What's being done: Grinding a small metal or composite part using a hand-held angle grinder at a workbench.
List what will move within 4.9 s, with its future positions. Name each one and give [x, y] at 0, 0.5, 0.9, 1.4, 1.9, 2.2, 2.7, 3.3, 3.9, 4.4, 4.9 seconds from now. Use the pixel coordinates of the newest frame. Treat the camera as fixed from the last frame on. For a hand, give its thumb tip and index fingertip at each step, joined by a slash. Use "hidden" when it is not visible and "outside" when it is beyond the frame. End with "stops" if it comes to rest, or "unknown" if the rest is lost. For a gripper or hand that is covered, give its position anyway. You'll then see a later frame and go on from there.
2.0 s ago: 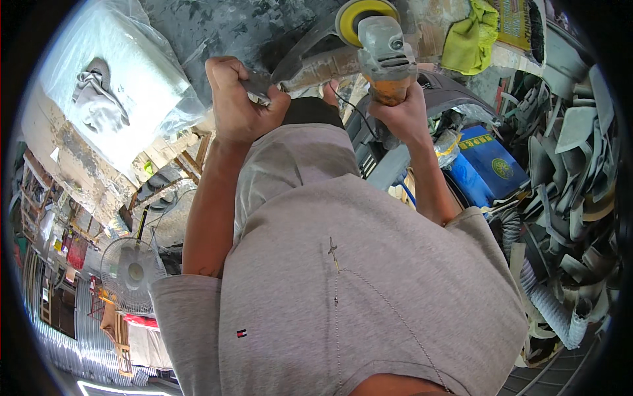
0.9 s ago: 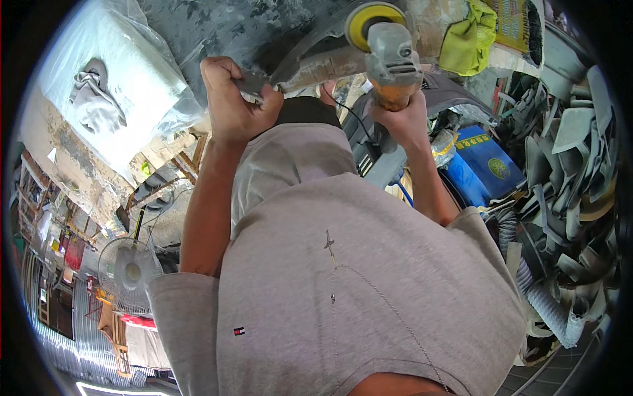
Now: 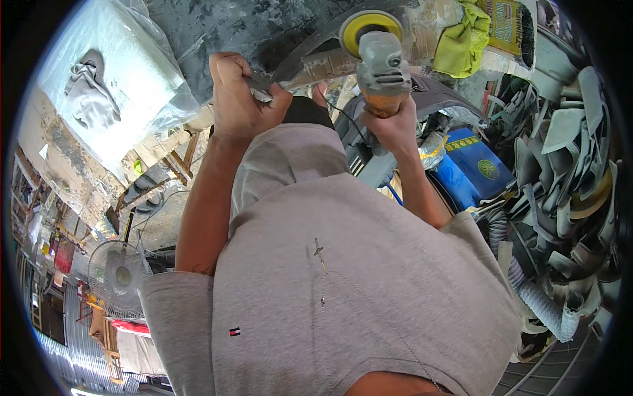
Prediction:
orange and gray angle grinder with yellow disc: [383, 71] [379, 77] [408, 81] [352, 94] [344, 80] [360, 77] [360, 71] [392, 69] [362, 90] [368, 84] [402, 90]
long curved gray part with holes: [315, 46] [322, 39] [312, 45] [293, 64] [285, 63] [287, 59] [290, 58] [294, 56] [298, 53] [302, 52] [310, 58]
left hand: [271, 84]/[248, 69] [275, 85]/[253, 70] [226, 99]/[208, 81] [202, 109]/[189, 97] [209, 104]/[196, 92] [210, 102]/[196, 93] [220, 106]/[205, 98] [221, 105]/[206, 98] [215, 106]/[202, 98] [214, 107]/[201, 99] [219, 102]/[205, 91]
right hand: [365, 110]/[372, 89] [356, 112]/[370, 89] [376, 113]/[393, 93] [345, 133]/[355, 98] [339, 116]/[352, 89] [345, 116]/[360, 87] [346, 111]/[361, 84] [363, 110]/[376, 87] [362, 135]/[362, 103] [360, 132]/[362, 98] [376, 138]/[380, 110]

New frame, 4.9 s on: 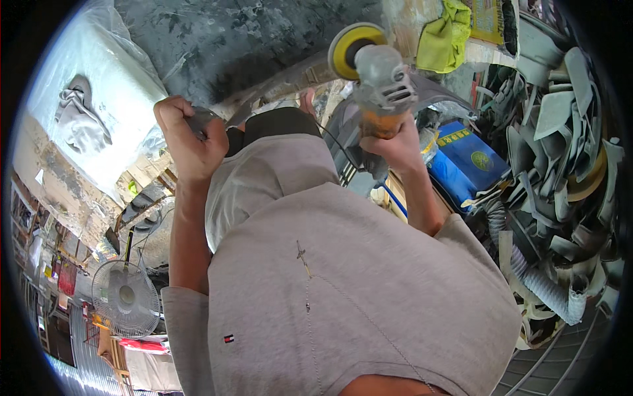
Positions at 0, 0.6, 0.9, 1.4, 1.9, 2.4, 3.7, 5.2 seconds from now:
orange and gray angle grinder with yellow disc: [384, 89] [347, 85] [350, 88] [342, 79] [346, 76] [350, 78] [449, 127] [357, 55]
long curved gray part with holes: [289, 67] [285, 72] [283, 63] [279, 68] [277, 67] [277, 70] [261, 42] [291, 48]
left hand: [203, 119]/[189, 110] [205, 121]/[192, 115] [207, 117]/[194, 112] [226, 125]/[222, 119] [229, 128]/[226, 120] [231, 129]/[228, 120] [181, 34]/[143, 36] [281, 52]/[283, 42]
right hand: [362, 140]/[363, 111] [342, 132]/[345, 100] [340, 136]/[345, 104] [343, 126]/[345, 90] [344, 123]/[346, 89] [344, 126]/[346, 92] [416, 163]/[420, 144] [349, 99]/[358, 68]

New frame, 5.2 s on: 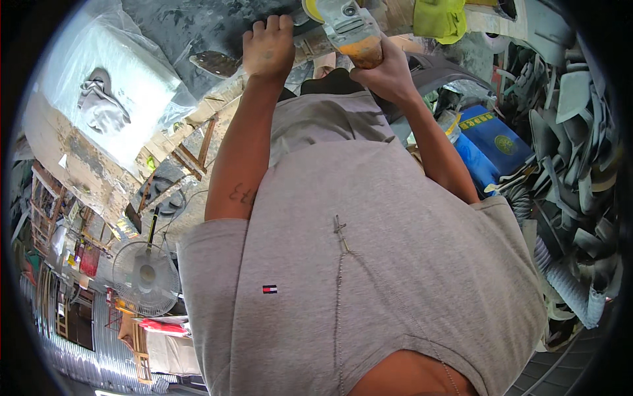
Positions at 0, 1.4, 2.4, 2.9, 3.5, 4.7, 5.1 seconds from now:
orange and gray angle grinder with yellow disc: [351, 28] [353, 28] [357, 23] [357, 29] [371, 42] [414, 45] [381, 16]
long curved gray part with holes: [287, 28] [282, 26] [283, 25] [285, 26] [286, 22] [285, 31] outside
left hand: [282, 33]/[282, 24] [285, 32]/[287, 25] [286, 31]/[287, 25] [281, 30]/[284, 19] [271, 35]/[272, 26] [259, 30]/[258, 26] [279, 13]/[277, 14]
right hand: [347, 69]/[355, 40] [354, 69]/[358, 38] [353, 67]/[358, 38] [357, 69]/[361, 40] [373, 87]/[371, 57] [395, 83]/[402, 59] [380, 59]/[382, 39]

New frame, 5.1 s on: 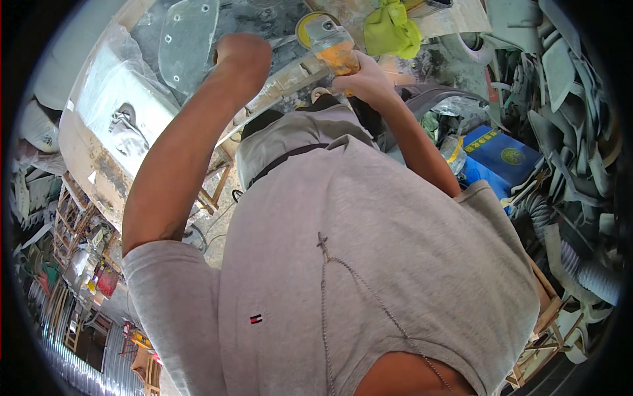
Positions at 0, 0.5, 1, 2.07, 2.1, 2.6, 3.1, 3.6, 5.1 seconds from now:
orange and gray angle grinder with yellow disc: [331, 46] [330, 42] [327, 43] [331, 40] [330, 40] [330, 32] [381, 83] [370, 98] [345, 66]
long curved gray part with holes: [213, 49] [238, 45] [241, 47] [239, 69] [238, 70] [240, 77] [256, 90] [255, 93] [266, 76]
left hand: [249, 59]/[249, 60] [266, 69]/[267, 65] [266, 69]/[269, 65] [263, 88]/[267, 84] [262, 87]/[266, 83] [263, 91]/[266, 85] [251, 111]/[243, 93] [258, 118]/[243, 91] [270, 79]/[269, 74]
right hand: [338, 82]/[339, 65] [333, 76]/[333, 62] [328, 78]/[334, 64] [329, 74]/[333, 60] [329, 73]/[333, 59] [332, 70]/[337, 56] [374, 122]/[377, 105] [366, 138]/[370, 119] [347, 102]/[348, 88]

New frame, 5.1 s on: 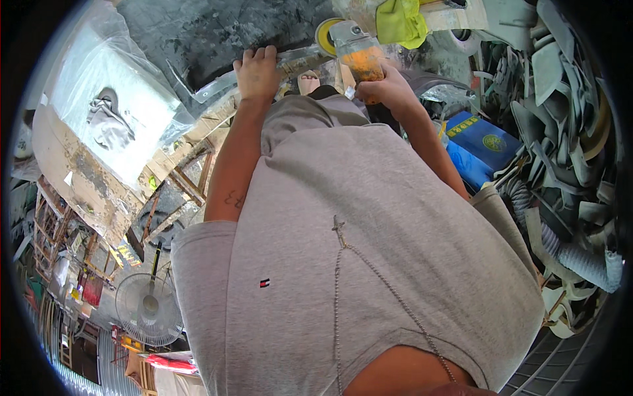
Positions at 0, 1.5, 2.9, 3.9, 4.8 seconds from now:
orange and gray angle grinder with yellow disc: [358, 52] [347, 50] [343, 52] [349, 52] [341, 57]
long curved gray part with holes: [267, 57] [255, 63] hidden [255, 61] [256, 60]
left hand: [271, 61]/[270, 56] [256, 65]/[259, 57] unknown
right hand: [359, 89]/[359, 75] [348, 88]/[348, 72] [344, 92]/[342, 73] [349, 93]/[348, 73] [342, 94]/[353, 73]

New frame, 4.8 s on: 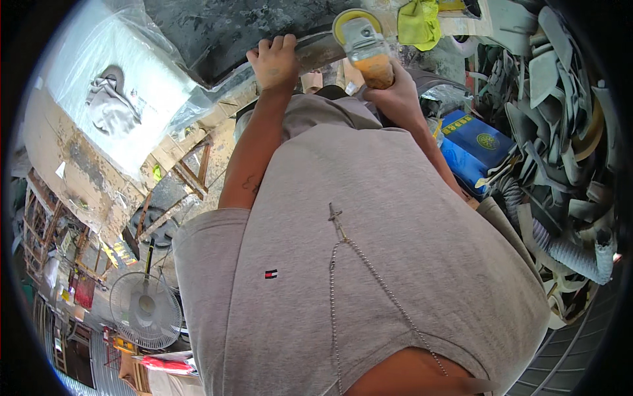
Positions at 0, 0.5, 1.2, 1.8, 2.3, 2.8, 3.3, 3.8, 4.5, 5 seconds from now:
orange and gray angle grinder with yellow disc: [368, 52] [407, 72] [387, 68] [363, 58] [363, 55] [369, 53] [368, 54] [399, 57] [438, 74] [435, 65]
long curved gray part with holes: [277, 48] [260, 51] [271, 57] [274, 57] [276, 57] [274, 56] [274, 57] [269, 59] [313, 32] [308, 23]
left hand: [288, 50]/[290, 44] [277, 44]/[268, 34] [280, 56]/[283, 46] [287, 55]/[283, 47] [288, 56]/[284, 46] [290, 54]/[284, 44] [288, 54]/[283, 45] [287, 56]/[284, 42] [336, 47]/[356, 20] [338, 43]/[358, 12]
right hand: [367, 88]/[377, 69] [399, 103]/[397, 86] [392, 102]/[385, 82] [375, 91]/[365, 70] [376, 88]/[367, 72] [377, 86]/[368, 70] [376, 88]/[366, 73] [403, 91]/[395, 76] [431, 107]/[426, 90] [429, 102]/[422, 81]

